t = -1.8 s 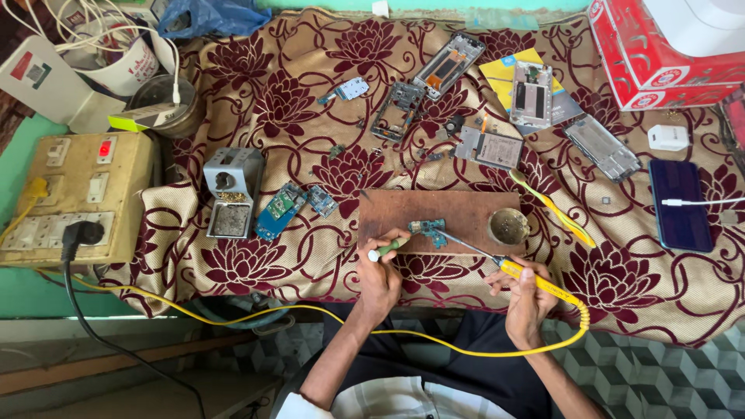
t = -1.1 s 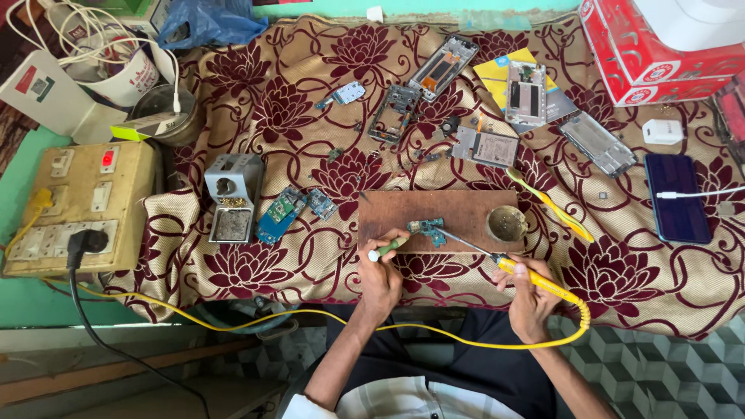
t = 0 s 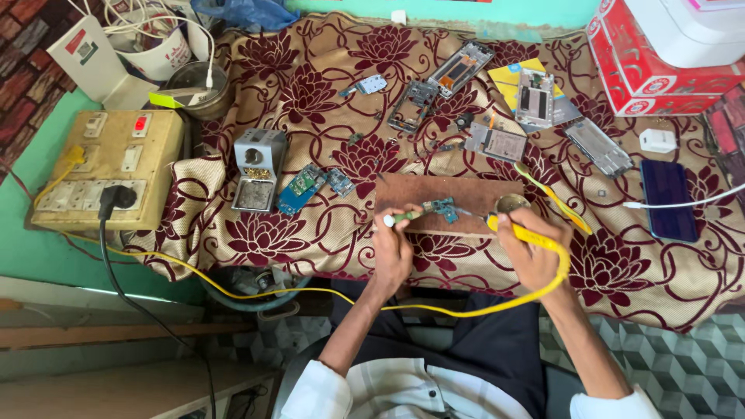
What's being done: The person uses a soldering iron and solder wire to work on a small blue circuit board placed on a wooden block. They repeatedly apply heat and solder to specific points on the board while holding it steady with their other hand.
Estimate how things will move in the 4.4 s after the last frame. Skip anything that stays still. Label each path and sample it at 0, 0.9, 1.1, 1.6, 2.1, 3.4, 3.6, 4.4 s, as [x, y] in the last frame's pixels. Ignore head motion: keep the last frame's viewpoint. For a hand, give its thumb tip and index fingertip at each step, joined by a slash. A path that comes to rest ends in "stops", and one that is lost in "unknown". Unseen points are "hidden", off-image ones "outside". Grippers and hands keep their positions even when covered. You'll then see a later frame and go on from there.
yellow soldering iron: [503, 226] [523, 249] [526, 246] [530, 244] [527, 248] [501, 256] [502, 256] [550, 254]
green screwdriver with white cap: [405, 216] [405, 208] [408, 203] [417, 203] [420, 200] [411, 192] [416, 187] [405, 194]
small blue circuit board: [442, 209] [452, 205] [456, 201] [458, 203] [449, 210] [443, 209] [446, 207] [441, 211]
left hand: [397, 226]/[400, 215] [399, 211]/[401, 206] [402, 206]/[404, 203] [411, 205]/[412, 199] [412, 203]/[418, 195] [402, 194]/[408, 184] [405, 190]/[414, 185] [399, 193]/[402, 189]
right hand: [504, 217]/[509, 229] [528, 249]/[523, 241] [529, 247]/[526, 237] [534, 244]/[531, 235] [536, 250]/[532, 244] [509, 260]/[505, 250] [509, 262]/[505, 250] [558, 274]/[563, 256]

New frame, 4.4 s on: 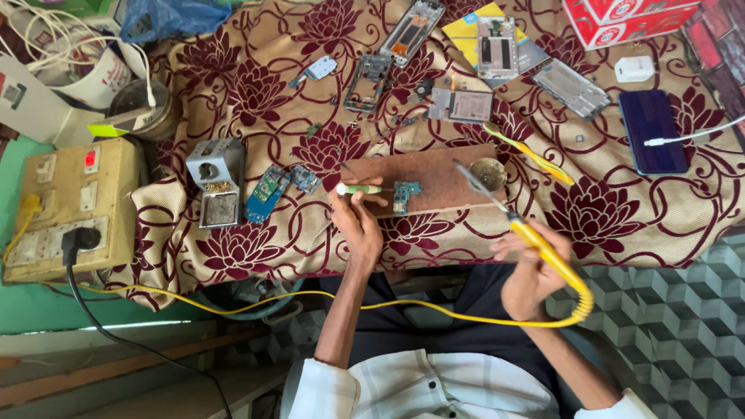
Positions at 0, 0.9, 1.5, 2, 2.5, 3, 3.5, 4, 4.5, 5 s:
yellow soldering iron: [519, 227] [549, 205] [550, 197] [505, 236] [521, 220] [509, 234] [500, 243] [509, 225] [497, 223] [494, 219]
green screwdriver with white cap: [361, 189] [367, 194] [369, 195] [373, 197] [377, 197] [375, 196] [370, 198] stops
left hand: [354, 190]/[357, 184] [361, 198]/[361, 189] [361, 201]/[363, 192] [366, 200]/[367, 194] [368, 200]/[371, 193] [369, 197]/[368, 192] [367, 204]/[366, 197] [366, 211]/[367, 203] [368, 207]/[373, 203] [369, 207]/[374, 198]
right hand: [529, 248]/[534, 226] [559, 197]/[559, 205] [565, 205]/[566, 197] [526, 236]/[514, 218] [539, 230]/[531, 215] [515, 239]/[519, 227] [514, 250]/[509, 233] [530, 229]/[512, 219] [517, 223]/[503, 216] [515, 222]/[500, 213]

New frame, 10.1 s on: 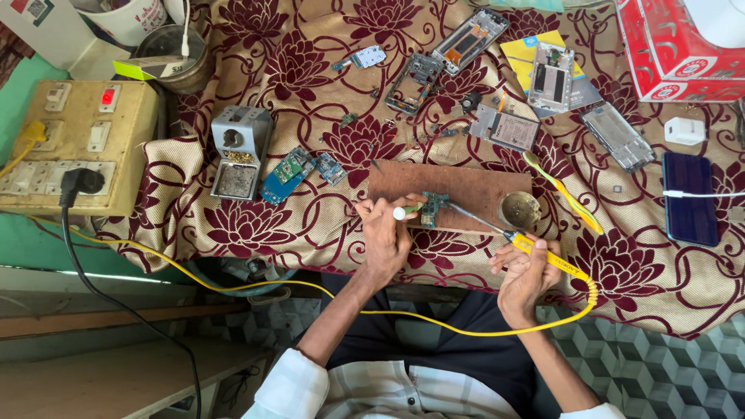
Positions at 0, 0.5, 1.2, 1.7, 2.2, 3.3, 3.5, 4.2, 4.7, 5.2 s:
yellow soldering iron: [520, 242] [521, 242] [520, 242] [519, 241] [521, 239] [524, 213] [527, 219] [531, 214] [531, 214] [519, 214]
left hand: [396, 217]/[410, 209] [397, 214]/[410, 208] [396, 215]/[410, 208] [397, 216]/[412, 205] [400, 212]/[412, 205] [389, 218]/[414, 201] [398, 218]/[427, 190] [425, 294]/[421, 242] [398, 338]/[389, 291] [403, 346]/[391, 300]
right hand: [544, 245]/[527, 240] [545, 244]/[528, 241] [543, 243]/[525, 239] [539, 241]/[526, 241] [538, 237]/[526, 239] [519, 204]/[527, 229] [521, 207]/[528, 229] [512, 207]/[524, 228] [515, 203]/[531, 231] [511, 201]/[521, 227]

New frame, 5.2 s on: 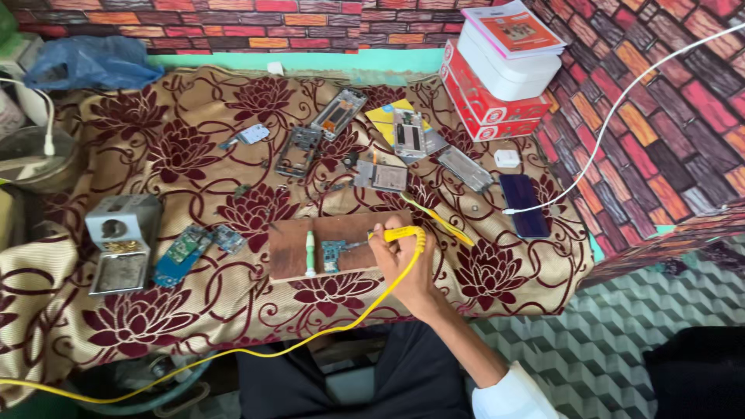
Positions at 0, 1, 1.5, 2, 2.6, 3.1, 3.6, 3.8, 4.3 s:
yellow soldering iron: [384, 236] [373, 255] [376, 252] [384, 261] [456, 259] [454, 261] [447, 258] [415, 254] [394, 262]
green screwdriver with white cap: [310, 251] [310, 251] [310, 251] [286, 267] [263, 261] [268, 258] [267, 255] [261, 252] [258, 256]
left hand: [305, 365]/[284, 324] [273, 360]/[251, 328] [300, 306]/[297, 263] [280, 291]/[277, 283] [245, 255]/[264, 253] [248, 252]/[268, 253] [250, 249]/[265, 248] [243, 248]/[258, 245] [238, 253]/[256, 249]
right hand: [376, 228]/[389, 246] [361, 251]/[372, 266] [372, 251]/[378, 265] [380, 259]/[382, 268] [475, 257]/[468, 257] [465, 250]/[460, 260] [454, 247]/[450, 253] [420, 266]/[425, 251] [408, 262]/[395, 255]

